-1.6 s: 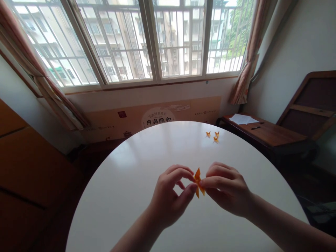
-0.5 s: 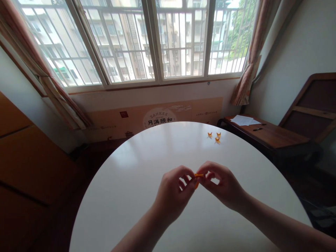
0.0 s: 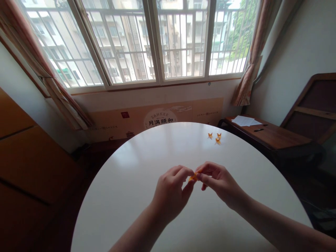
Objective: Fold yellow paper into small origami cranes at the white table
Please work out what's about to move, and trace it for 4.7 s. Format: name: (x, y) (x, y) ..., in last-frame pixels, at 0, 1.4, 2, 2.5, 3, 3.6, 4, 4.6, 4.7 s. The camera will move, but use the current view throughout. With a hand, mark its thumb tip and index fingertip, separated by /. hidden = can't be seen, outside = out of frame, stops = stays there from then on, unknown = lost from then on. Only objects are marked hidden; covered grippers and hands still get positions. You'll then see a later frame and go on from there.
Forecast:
left hand: (192, 179)/(195, 180) (194, 176)/(192, 178) (190, 179)/(194, 180) (189, 176)/(188, 179) (188, 176)/(187, 178) (194, 178)/(196, 175) (193, 181)/(194, 180) (187, 181)/(190, 182) (187, 181)/(189, 183)
right hand: (196, 175)/(196, 176) (198, 177)/(196, 172) (197, 177)/(197, 176) (197, 176)/(197, 177) (197, 174)/(198, 175) (197, 177)/(199, 174) (196, 179)/(197, 176) (194, 183)/(198, 178) (194, 183)/(197, 178)

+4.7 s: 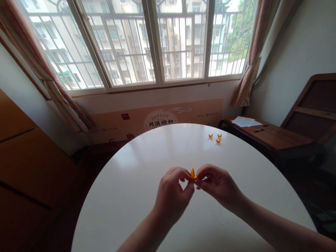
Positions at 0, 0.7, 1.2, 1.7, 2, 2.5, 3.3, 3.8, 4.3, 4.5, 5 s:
yellow origami paper: (193, 175) (195, 179) (195, 180) (193, 180) (191, 177) (191, 175) (193, 184) (195, 184) (195, 183) (195, 183) (196, 187)
left hand: (188, 184)/(190, 185) (194, 178)/(190, 179) (191, 181)/(192, 179) (191, 178)/(189, 177) (189, 176)/(188, 173) (188, 176)/(186, 175) (189, 176)/(187, 177) (196, 177)/(188, 176) (195, 176)/(184, 179) stops
right hand: (195, 186)/(198, 180) (197, 185)/(198, 179) (196, 185)/(198, 179) (195, 184)/(197, 180) (196, 182)/(198, 179) (195, 181)/(194, 174) (194, 182)/(190, 179) (198, 191)/(195, 182) (201, 188)/(193, 175) (201, 183)/(193, 176) (200, 188)/(194, 178)

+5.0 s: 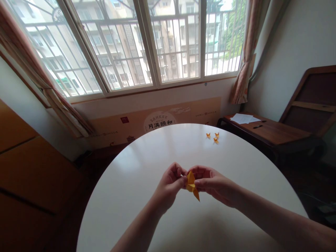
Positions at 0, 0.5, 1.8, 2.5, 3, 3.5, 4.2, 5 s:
yellow origami paper: (192, 185) (190, 184) (193, 179) (190, 179) stops
left hand: (190, 177)/(180, 178) (189, 175)/(179, 176) (187, 172)/(188, 174) (186, 175)/(185, 177) (190, 182)/(193, 180) (186, 182)/(191, 179) (185, 181)/(189, 179) (183, 180)/(187, 179)
right hand: (195, 185)/(190, 177) (193, 186)/(190, 184) (193, 170)/(194, 177) (191, 177)/(191, 172) (191, 177)/(193, 176) (190, 177)/(191, 177) stops

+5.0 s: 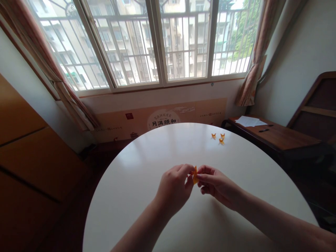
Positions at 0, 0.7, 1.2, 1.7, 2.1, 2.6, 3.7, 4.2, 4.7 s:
yellow origami paper: (195, 176) (195, 175) (193, 176) (195, 174) (197, 175) (197, 172) stops

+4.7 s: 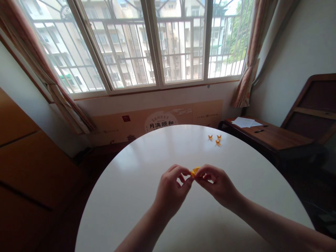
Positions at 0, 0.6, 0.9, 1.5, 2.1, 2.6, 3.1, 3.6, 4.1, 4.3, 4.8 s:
yellow origami paper: (194, 173) (194, 173) (195, 174) (194, 175) (194, 174) (197, 173) (198, 176) (197, 177) stops
left hand: (190, 179)/(191, 177) (193, 179)/(191, 180) (191, 179)/(192, 181) (190, 175)/(190, 178) (191, 175)/(188, 179) (194, 173)/(196, 179) (194, 183)/(196, 183) (191, 184)/(196, 185) (192, 185)/(195, 188) stops
right hand: (195, 178)/(197, 179) (194, 179)/(196, 179) (195, 178)/(196, 179) (197, 177)/(200, 175) (199, 175)/(201, 174) (200, 180)/(200, 182) (205, 175)/(203, 167) (203, 179)/(201, 166) (207, 185)/(204, 177) (208, 184)/(204, 175) (209, 182)/(206, 171)

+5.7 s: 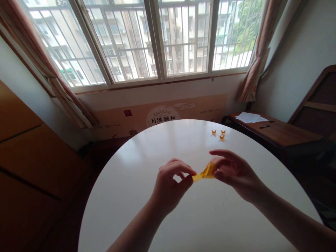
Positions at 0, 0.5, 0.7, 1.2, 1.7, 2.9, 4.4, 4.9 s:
yellow origami paper: (205, 173) (203, 173) (200, 172) (198, 173) (196, 184) (192, 176) (190, 170) (191, 171)
left hand: (195, 176)/(196, 178) (196, 172)/(194, 176) (196, 170)/(194, 174) (190, 170)/(190, 169) (186, 180)/(187, 179) (190, 180)/(188, 169) (191, 189)/(198, 189) unknown
right hand: (215, 173)/(209, 153) (208, 169)/(203, 154) (207, 166)/(204, 153) (201, 163)/(200, 152) (202, 172)/(194, 163) (198, 178)/(193, 166) (201, 177)/(192, 172) (200, 173)/(196, 175)

